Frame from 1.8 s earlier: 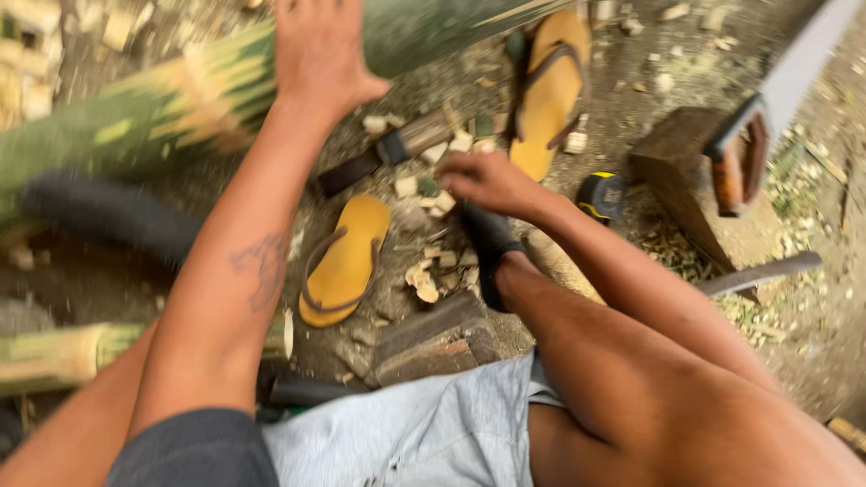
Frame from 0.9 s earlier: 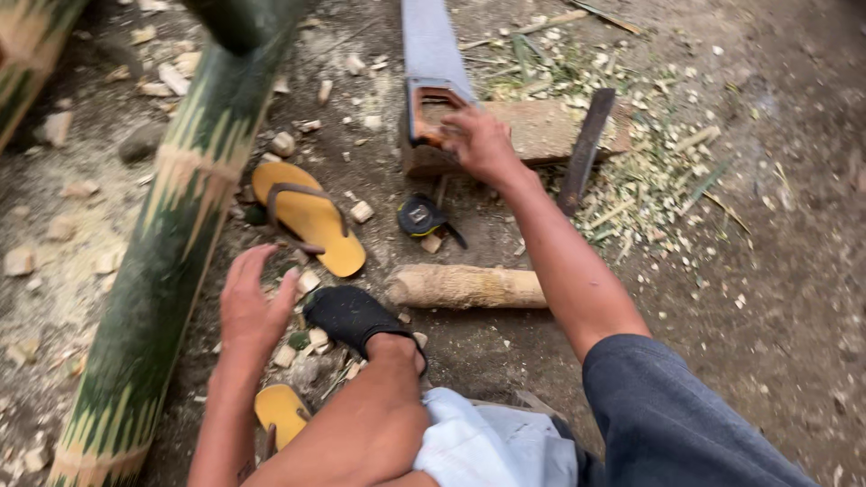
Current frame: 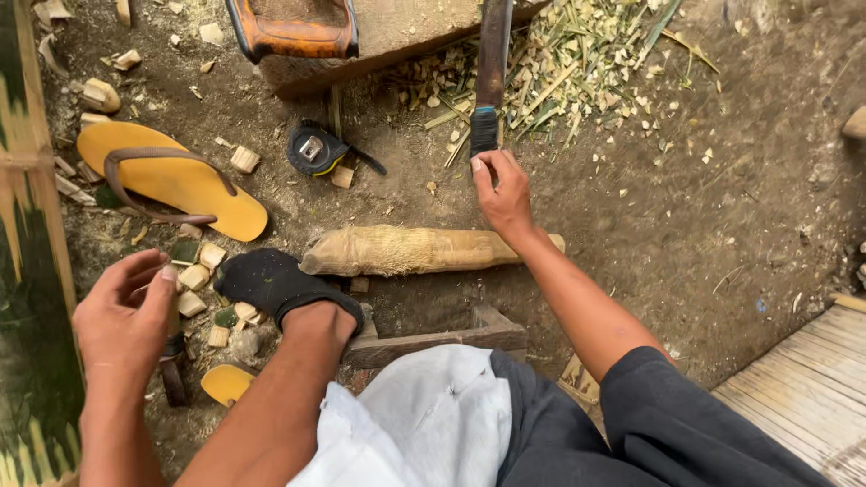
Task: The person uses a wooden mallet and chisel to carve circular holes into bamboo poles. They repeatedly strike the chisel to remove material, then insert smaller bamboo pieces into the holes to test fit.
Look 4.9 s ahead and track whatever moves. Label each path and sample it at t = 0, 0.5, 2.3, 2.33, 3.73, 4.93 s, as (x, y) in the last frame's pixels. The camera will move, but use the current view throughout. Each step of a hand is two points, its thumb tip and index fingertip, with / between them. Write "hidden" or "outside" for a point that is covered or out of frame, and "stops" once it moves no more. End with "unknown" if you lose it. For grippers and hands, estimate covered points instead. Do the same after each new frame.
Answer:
long green bamboo pole with fitted uprights: (27, 311) (27, 311) outside outside outside (2, 386)
left hand: (170, 262)/(159, 244) (75, 320)/(64, 303) (39, 437)/outside (38, 438)/outside (52, 431)/outside (118, 374)/outside
right hand: (479, 160)/(478, 162) (271, 278)/(270, 271) unknown

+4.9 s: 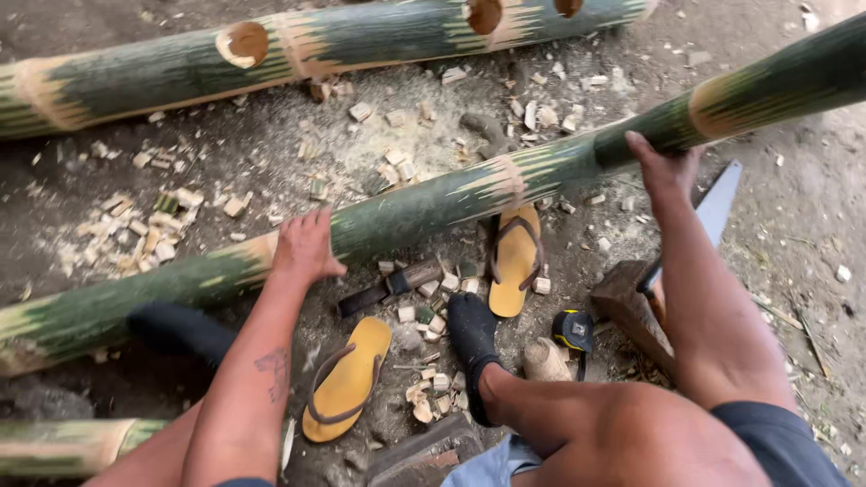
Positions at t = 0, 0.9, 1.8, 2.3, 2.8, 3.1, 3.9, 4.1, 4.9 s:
short green bamboo piece: (108, 446) (108, 446) (163, 454) outside (314, 130) (368, 147) (384, 84) (387, 96) (394, 112)
left hand: (346, 269)/(327, 206) (345, 266)/(327, 205) (172, 410)/(127, 475) (5, 367)/outside (330, 120)/(319, 37) (412, 177)/(344, 117) (425, 155)/(359, 47) (426, 152)/(346, 55) (433, 136)/(381, 33)
right hand: (628, 140)/(675, 123) (401, 240)/(397, 190) (173, 394)/(173, 395) (279, 274)/(272, 276) (342, 288)/(336, 215) (387, 279)/(392, 217) (377, 202)/(403, 152) (374, 206)/(399, 150) (385, 235)/(403, 186)

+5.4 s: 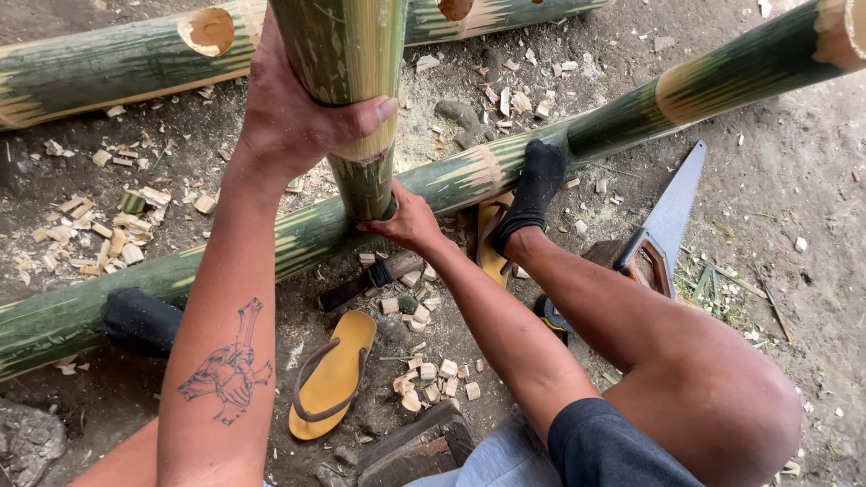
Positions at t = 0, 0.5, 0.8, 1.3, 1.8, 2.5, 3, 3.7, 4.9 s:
short green bamboo piece: (355, 101) (353, 102) (384, 96) (378, 86) (383, 105) (388, 97) (394, 85) (427, 96) (374, 100)
left hand: (393, 110)/(350, 4) (396, 110)/(349, 16) (403, 117)/(349, 12) (417, 112)/outside (423, 102)/(373, 28) (437, 132)/(358, 12) (430, 130)/outside (423, 141)/(348, 28) (415, 126)/(348, 28)
right hand: (362, 228)/(375, 177) (360, 227)/(375, 179) (360, 222)/(376, 187) (343, 220)/(356, 186) (361, 221)/(374, 181) (381, 212)/(397, 168) (370, 221)/(383, 182) (366, 225)/(379, 196) (399, 213)/(412, 174)

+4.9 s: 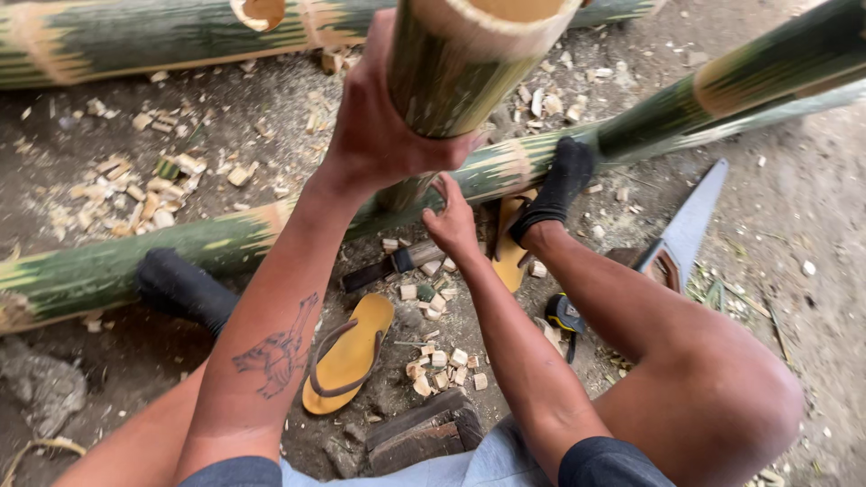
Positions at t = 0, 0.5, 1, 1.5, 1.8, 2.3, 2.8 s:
short green bamboo piece: (447, 101) (492, 75) (408, 121) (429, 101) (443, 71) (442, 84) (441, 86)
left hand: (483, 132)/(432, 25) (511, 143)/(459, 21) (484, 122)/(449, 44) (491, 114)/(440, 15) (469, 111)/(415, 16) (463, 127)/(410, 18) (464, 136)/(413, 25)
right hand: (426, 209)/(443, 171) (441, 200)/(446, 180) (416, 219)/(416, 195) (441, 247)/(445, 228) (406, 227)/(411, 209) (408, 219)/(416, 200) (454, 198)/(450, 195)

